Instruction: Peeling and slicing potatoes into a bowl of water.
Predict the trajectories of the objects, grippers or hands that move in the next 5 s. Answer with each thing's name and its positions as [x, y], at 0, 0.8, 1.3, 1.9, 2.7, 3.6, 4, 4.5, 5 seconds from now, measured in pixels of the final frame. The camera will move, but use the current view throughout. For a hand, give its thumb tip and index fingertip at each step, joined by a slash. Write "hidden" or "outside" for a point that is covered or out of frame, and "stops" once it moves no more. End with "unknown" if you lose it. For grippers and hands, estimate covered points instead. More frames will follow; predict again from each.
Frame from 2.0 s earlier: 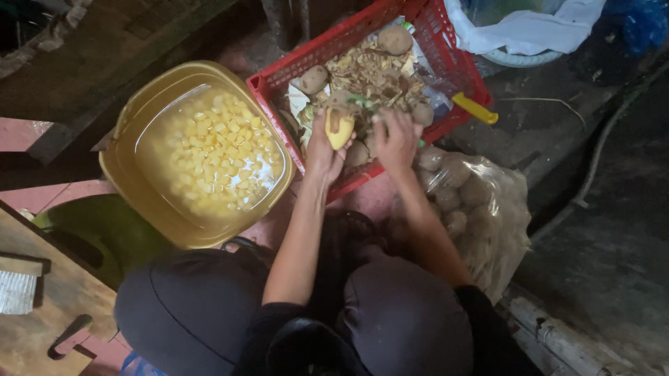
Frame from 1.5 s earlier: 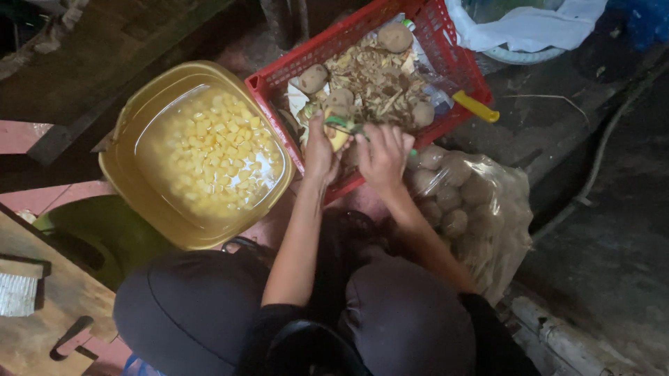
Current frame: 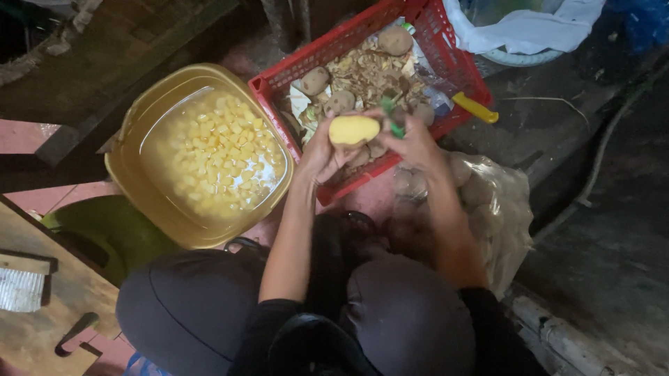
peeled yellow oblong potato: [353, 131] [332, 116] [337, 120] [344, 124] [337, 123] [346, 130] [346, 130] [336, 134] [306, 109]
green vegetable peeler: [395, 123] [356, 135] [360, 134] [366, 128] [358, 139] [372, 115] [369, 127] [400, 123] [395, 96]
left hand: [330, 110]/[363, 133] [313, 112]/[331, 111] [315, 110]/[335, 110] [323, 108]/[342, 113] [315, 112]/[330, 111] [327, 118]/[335, 118] [326, 115]/[340, 114] [320, 121]/[331, 123] [307, 96]/[309, 94]
right hand: [375, 140]/[366, 117] [354, 139]/[363, 127] [363, 137]/[368, 127] [371, 129]/[376, 121] [358, 141]/[365, 132] [372, 120]/[376, 111] [370, 131]/[376, 121] [395, 125]/[399, 119] [378, 97]/[389, 90]

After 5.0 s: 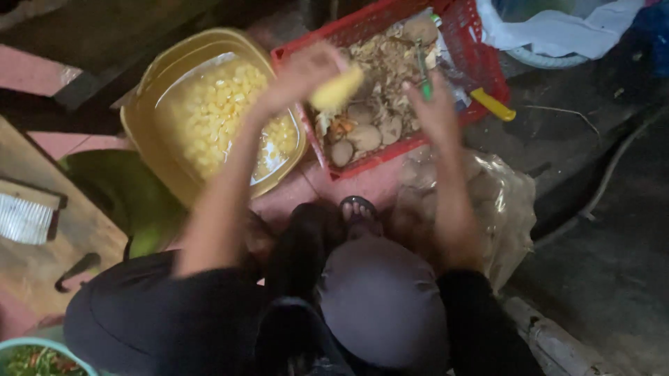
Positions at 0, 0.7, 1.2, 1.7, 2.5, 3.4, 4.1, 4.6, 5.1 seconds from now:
peeled yellow oblong potato: [337, 89] [0, 236] [45, 217] [37, 234] [2, 298] stops
green vegetable peeler: [425, 86] [380, 114] [426, 100] [417, 105] [432, 137] [380, 135] [423, 122] [381, 132] [387, 126]
brown oval potato: [364, 138] [364, 138] [375, 116] [375, 121] [354, 133] [369, 138] [383, 134] [367, 127] [366, 125]
left hand: [341, 74]/[342, 73] outside outside/[12, 236] unknown
right hand: [409, 85]/[420, 80] [366, 128]/[374, 95] [409, 95]/[423, 105] [420, 82]/[403, 92] [402, 144]/[425, 114] [377, 142]/[383, 133] [414, 125]/[420, 118] [378, 135]/[388, 125] [385, 130]/[394, 122]

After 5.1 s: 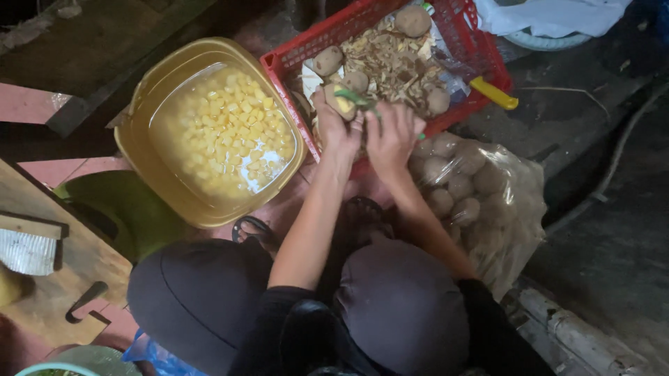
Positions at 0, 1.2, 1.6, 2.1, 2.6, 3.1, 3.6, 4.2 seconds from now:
green vegetable peeler: [373, 109] [381, 116] [397, 99] [411, 106] [377, 118] [376, 122] [407, 111] [373, 108]
brown oval potato: [340, 101] [347, 109] [359, 116] [354, 117] [346, 125] [344, 122] [334, 120] [349, 131]
left hand: [316, 88]/[337, 89] [323, 93]/[342, 93] [339, 97]/[360, 98] [336, 98]/[359, 105] [329, 103]/[350, 110] [327, 102]/[349, 109] [316, 105]/[339, 109] [332, 111]/[347, 116]
right hand: [372, 113]/[380, 104] [382, 119]/[390, 109] [390, 102]/[395, 93] [400, 109]/[406, 103] [373, 119]/[378, 113] [375, 122]/[380, 112] [398, 112]/[403, 105] [369, 111]/[373, 103]

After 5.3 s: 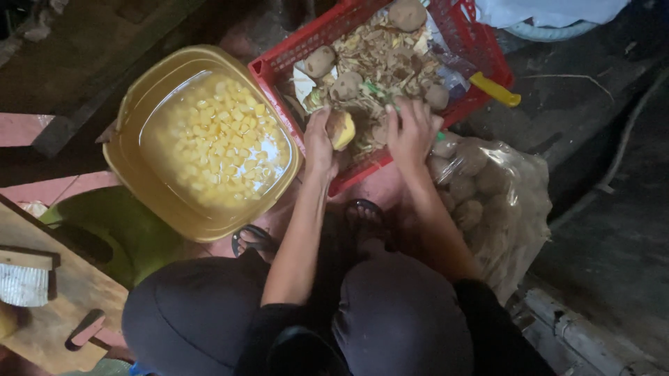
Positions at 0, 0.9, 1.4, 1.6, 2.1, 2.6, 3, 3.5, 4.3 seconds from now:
green vegetable peeler: [394, 106] [371, 120] [372, 120] [359, 130] [370, 117] [375, 115] [356, 130] [423, 94] [362, 119]
brown oval potato: [340, 128] [341, 110] [333, 115] [336, 117] stops
left hand: [323, 106]/[333, 108] [351, 108]/[321, 99] [312, 93]/[336, 96] [319, 98]/[337, 105] [317, 100]/[332, 103] [318, 101]/[335, 105] [318, 100]/[335, 106] [317, 98]/[336, 101] [317, 102]/[340, 106]
right hand: [383, 113]/[386, 105] [365, 128]/[374, 108] [374, 125]/[380, 116] [360, 131]/[365, 120] [367, 126]/[370, 116] [370, 124]/[376, 115] [360, 131]/[365, 120] [420, 103]/[420, 100] [364, 121]/[368, 113]

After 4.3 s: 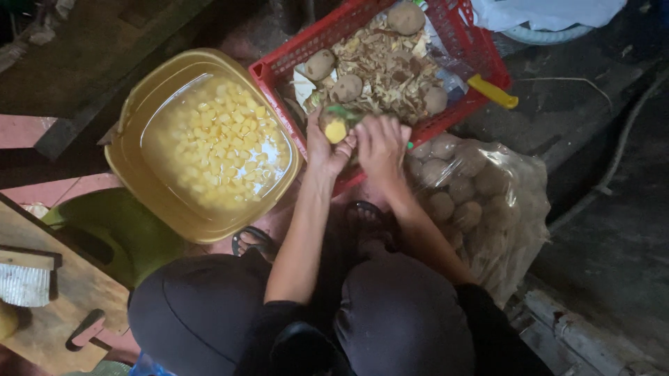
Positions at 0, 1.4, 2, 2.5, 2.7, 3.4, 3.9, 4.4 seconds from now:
green vegetable peeler: [362, 121] [400, 112] [389, 106] [369, 115] [399, 108] [366, 124] [403, 108] [377, 116]
left hand: [317, 105]/[340, 109] [319, 103]/[340, 109] [320, 106]/[346, 107] [323, 106]/[333, 113] [314, 107]/[321, 108] [318, 108]/[344, 109] [322, 101]/[347, 104] [318, 106]/[336, 103]
right hand: [364, 123]/[368, 115] [392, 117]/[398, 111] [385, 113]/[390, 102] [351, 131]/[379, 107] [377, 123]/[403, 101] [369, 130]/[374, 120] [398, 113]/[404, 102] [371, 125]/[373, 115]

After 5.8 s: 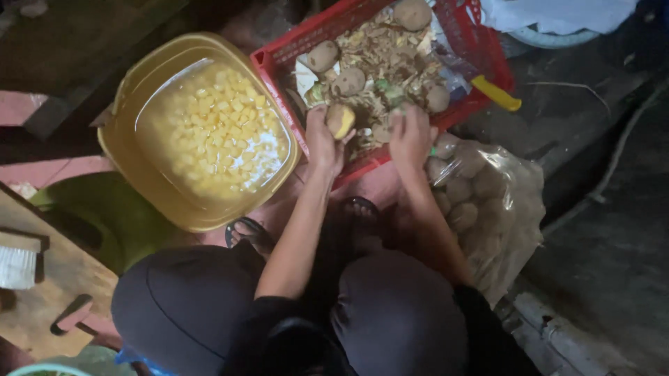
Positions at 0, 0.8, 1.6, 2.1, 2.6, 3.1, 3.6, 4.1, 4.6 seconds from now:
green vegetable peeler: [401, 109] [397, 141] [410, 135] [420, 114] [401, 102] [360, 131] [407, 111] [366, 117] [395, 115]
brown oval potato: [340, 121] [384, 117] [395, 118] [393, 115] [336, 115] [336, 116] [348, 123] [337, 120] [342, 123]
left hand: [323, 107]/[332, 104] [271, 135]/[270, 125] [328, 101]/[316, 91] [340, 102]/[345, 100] [316, 99]/[343, 99] [310, 101]/[338, 99] [331, 102]/[358, 106] [315, 101]/[336, 102] [324, 99]/[353, 106]
right hand: [393, 118]/[396, 111] [400, 107]/[383, 112] [412, 109]/[398, 109] [389, 115]/[405, 102] [394, 111]/[409, 100] [359, 135]/[365, 120] [395, 110]/[400, 102] [364, 123]/[370, 110] [387, 117]/[396, 107]

